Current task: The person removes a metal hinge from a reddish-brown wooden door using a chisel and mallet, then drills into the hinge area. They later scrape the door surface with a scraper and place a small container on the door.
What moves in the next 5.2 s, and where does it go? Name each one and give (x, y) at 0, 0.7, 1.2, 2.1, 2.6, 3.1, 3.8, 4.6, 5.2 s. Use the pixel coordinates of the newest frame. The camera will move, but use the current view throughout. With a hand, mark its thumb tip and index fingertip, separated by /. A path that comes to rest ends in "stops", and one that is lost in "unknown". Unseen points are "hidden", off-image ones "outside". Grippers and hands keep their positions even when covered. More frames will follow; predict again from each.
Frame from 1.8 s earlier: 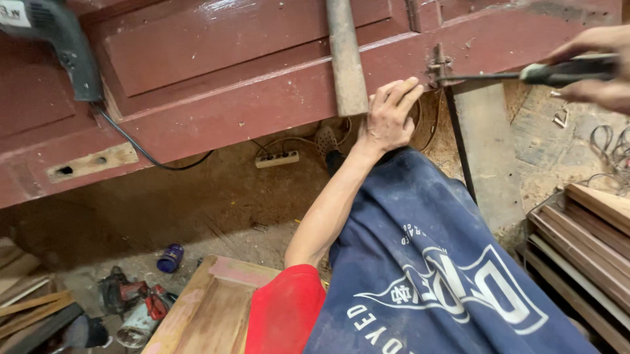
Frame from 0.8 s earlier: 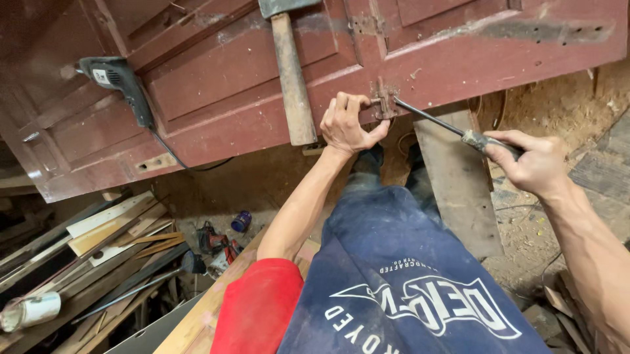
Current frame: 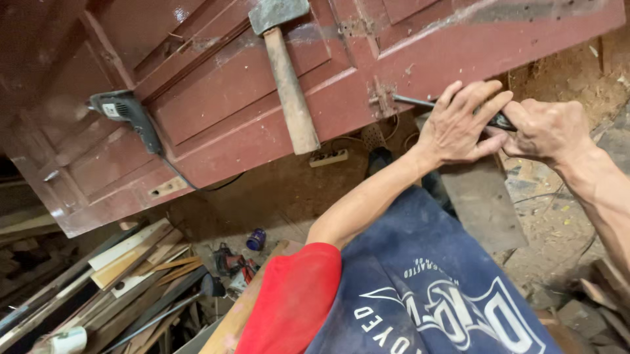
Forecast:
flathead screwdriver with worn green handle: (487, 117) (489, 123) (474, 129) (501, 144) (350, 168) (301, 198) (503, 133) (480, 165) (499, 160)
hatchet with wooden handle: (285, 71) (285, 71) (285, 71) (285, 71) (285, 71) (321, 69) outside (562, 262) (559, 308)
left hand: (506, 133)/(508, 90) (490, 141)/(507, 122) (479, 135)/(497, 121) (418, 64)/(414, 60) (355, 168)/(358, 158) (324, 184)/(309, 182) (539, 133)/(532, 132) (492, 179)/(502, 172) (518, 164)/(526, 165)
right hand: (490, 124)/(514, 107) (508, 145)/(518, 137) (485, 157)/(497, 142) (499, 167)/(508, 152) (369, 153)/(369, 147) (325, 123)/(327, 81) (615, 174)/outside (533, 249)/(554, 241) (555, 269)/(555, 268)

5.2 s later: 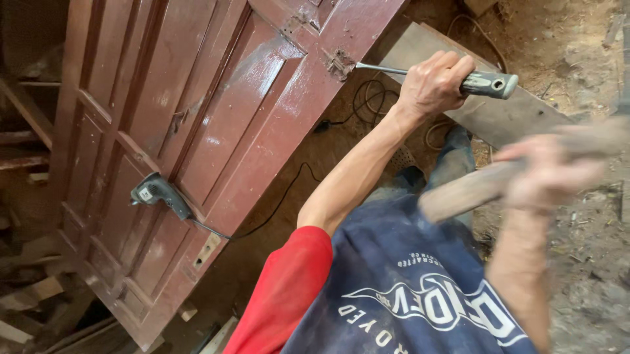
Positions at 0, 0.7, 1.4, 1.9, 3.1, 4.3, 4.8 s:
flathead screwdriver with worn green handle: (438, 79) (441, 80) (467, 10) outside outside (446, 3) outside
hatchet with wooden handle: (537, 167) (581, 155) outside outside outside outside outside
left hand: (459, 73)/(461, 69) (461, 84)/(462, 79) outside outside outside outside outside
right hand: (526, 138)/(530, 139) (561, 154)/(572, 141) outside outside outside outside outside

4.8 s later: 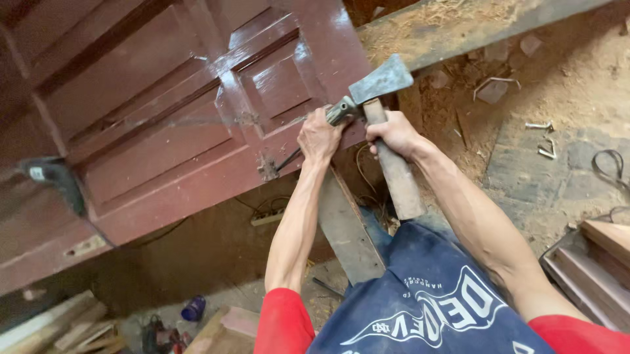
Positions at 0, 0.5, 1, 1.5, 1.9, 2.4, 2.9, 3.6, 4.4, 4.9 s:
flathead screwdriver with worn green handle: (320, 128) (250, 190) (361, 110) (362, 107) (354, 113) (352, 112) (343, 114) (293, 123) (277, 144) (288, 143)
hatchet with wooden handle: (384, 136) (386, 80) (444, 109) (446, 130) (452, 139) (413, 150) (414, 157) (399, 130) (346, 148) (356, 139)
small rusty metal hinge: (267, 166) (267, 166) (267, 166) (267, 166) (267, 166) (267, 166) (292, 118) (315, 121) (302, 138) (311, 136)
left hand: (356, 117)/(334, 110) (265, 165)/(260, 168) (378, 99)/(373, 97) (376, 101)/(374, 95) (376, 107)/(366, 101) (369, 106)/(367, 100) (364, 112)/(357, 103) (306, 111)/(298, 119) (289, 126)/(292, 132) (300, 125)/(298, 127)
right hand: (374, 132)/(375, 129) (371, 77)/(371, 80) (436, 116)/(436, 110) (432, 127)/(435, 117) (429, 136)/(432, 128) (414, 141)/(416, 136) (398, 154)/(400, 146) (385, 133)/(387, 127) (337, 146)/(338, 143) (342, 147)/(341, 144)

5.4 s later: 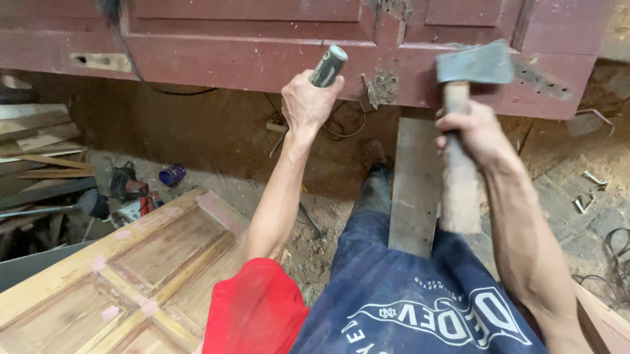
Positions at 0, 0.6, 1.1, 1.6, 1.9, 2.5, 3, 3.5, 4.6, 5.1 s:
flathead screwdriver with worn green handle: (311, 96) (260, 114) (338, 134) (370, 137) (461, 135) (458, 134) (425, 87) (425, 71) (399, 77) (416, 67)
hatchet with wooden handle: (459, 126) (422, 151) (492, 93) (486, 23) stops
left hand: (337, 80)/(322, 84) (284, 106)/(274, 111) (358, 130)/(349, 123) (391, 138)/(395, 129) (380, 93)/(374, 61) (355, 86)/(368, 27) (352, 80)/(359, 36) (357, 76)/(362, 39) (389, 72)/(391, 64) (377, 74)/(397, 59)
right hand: (444, 125)/(444, 119) (403, 155)/(402, 149) (467, 90)/(466, 92) (395, 151)/(393, 140) (476, 160)/(466, 153) (476, 159)/(476, 150) (438, 102)/(466, 80) (442, 91)/(457, 67) (391, 75)/(407, 83) (424, 85)/(427, 77)

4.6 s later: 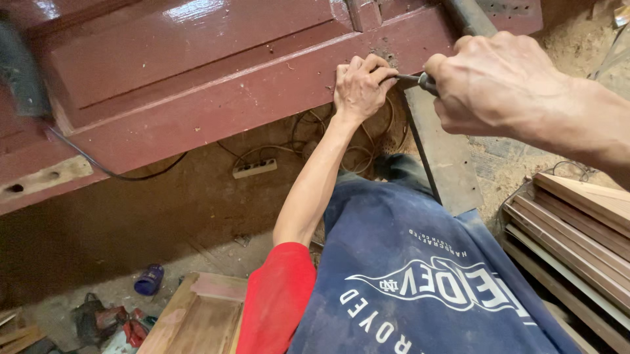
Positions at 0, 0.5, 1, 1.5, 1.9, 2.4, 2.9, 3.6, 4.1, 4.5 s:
flathead screwdriver with worn green handle: (427, 82) (437, 67) (433, 79) (435, 78) (434, 83) (433, 78) (425, 66) (427, 77) (406, 77) (417, 76)
left hand: (395, 82)/(395, 75) (382, 88)/(398, 68) (396, 86)/(401, 70) (388, 91)/(400, 69) (392, 92)/(399, 72) (400, 86)/(397, 78) (395, 85)/(396, 73) (386, 91)/(391, 69) (398, 83)/(406, 67) (402, 80)/(410, 69)
right hand: (454, 80)/(464, 82) (482, 77)/(469, 71) (472, 73)/(470, 85) (457, 78)/(458, 77) (460, 87)/(455, 77) (460, 79)/(464, 69) (467, 78)/(482, 80) (445, 87)/(468, 91) (436, 75)/(456, 83) (428, 83)/(455, 68)

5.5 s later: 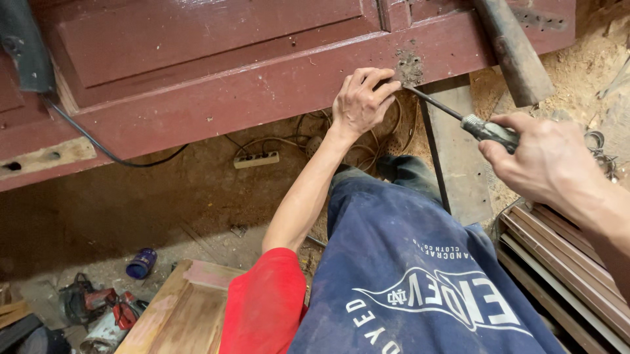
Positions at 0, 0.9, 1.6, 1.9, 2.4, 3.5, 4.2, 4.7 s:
flathead screwdriver with worn green handle: (472, 125) (444, 143) (433, 159) (392, 191) (378, 200) (373, 195) (379, 188) (369, 166)
left hand: (391, 98)/(396, 85) (387, 101)/(377, 89) (372, 115)/(367, 109) (353, 129)/(352, 121) (346, 135)/(346, 127) (336, 140)/(349, 132) (332, 140)/(352, 135) (383, 178)/(389, 157)
right hand: (496, 147)/(504, 128) (460, 168)/(463, 143) (429, 184)/(445, 171) (391, 215)/(405, 205) (374, 220)/(392, 209) (372, 215)/(387, 207) (379, 204)/(393, 194) (373, 189)/(380, 173)

